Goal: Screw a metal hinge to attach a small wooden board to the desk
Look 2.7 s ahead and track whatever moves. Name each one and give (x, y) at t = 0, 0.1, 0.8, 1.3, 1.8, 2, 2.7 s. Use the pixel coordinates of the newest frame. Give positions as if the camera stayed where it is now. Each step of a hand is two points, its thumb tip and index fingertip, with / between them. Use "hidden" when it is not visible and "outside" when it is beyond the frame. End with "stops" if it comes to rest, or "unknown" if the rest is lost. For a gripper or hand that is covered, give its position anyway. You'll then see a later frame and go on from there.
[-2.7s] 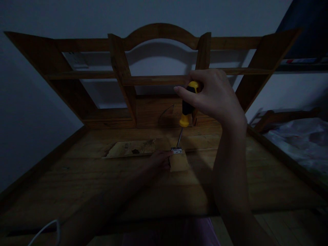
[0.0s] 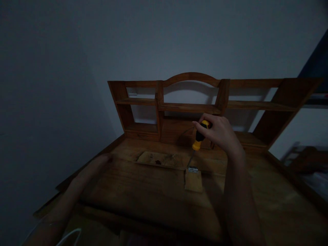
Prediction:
yellow and black screwdriver: (198, 141) (195, 140) (217, 140) (222, 141) (217, 144) (211, 144) (203, 146)
small metal screw: hidden (127, 161) (195, 167) (196, 169) (196, 170) (197, 171) hidden
right hand: (193, 122)/(200, 127) (191, 122)/(198, 127) (215, 126)/(225, 126) (218, 125)/(229, 127) (213, 127)/(220, 126) (207, 129)/(214, 130) (197, 131)/(203, 130)

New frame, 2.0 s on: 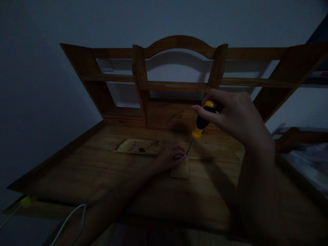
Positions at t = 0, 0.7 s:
yellow and black screwdriver: (199, 128) (191, 130)
right hand: (195, 108)/(205, 110) (185, 113)/(192, 112)

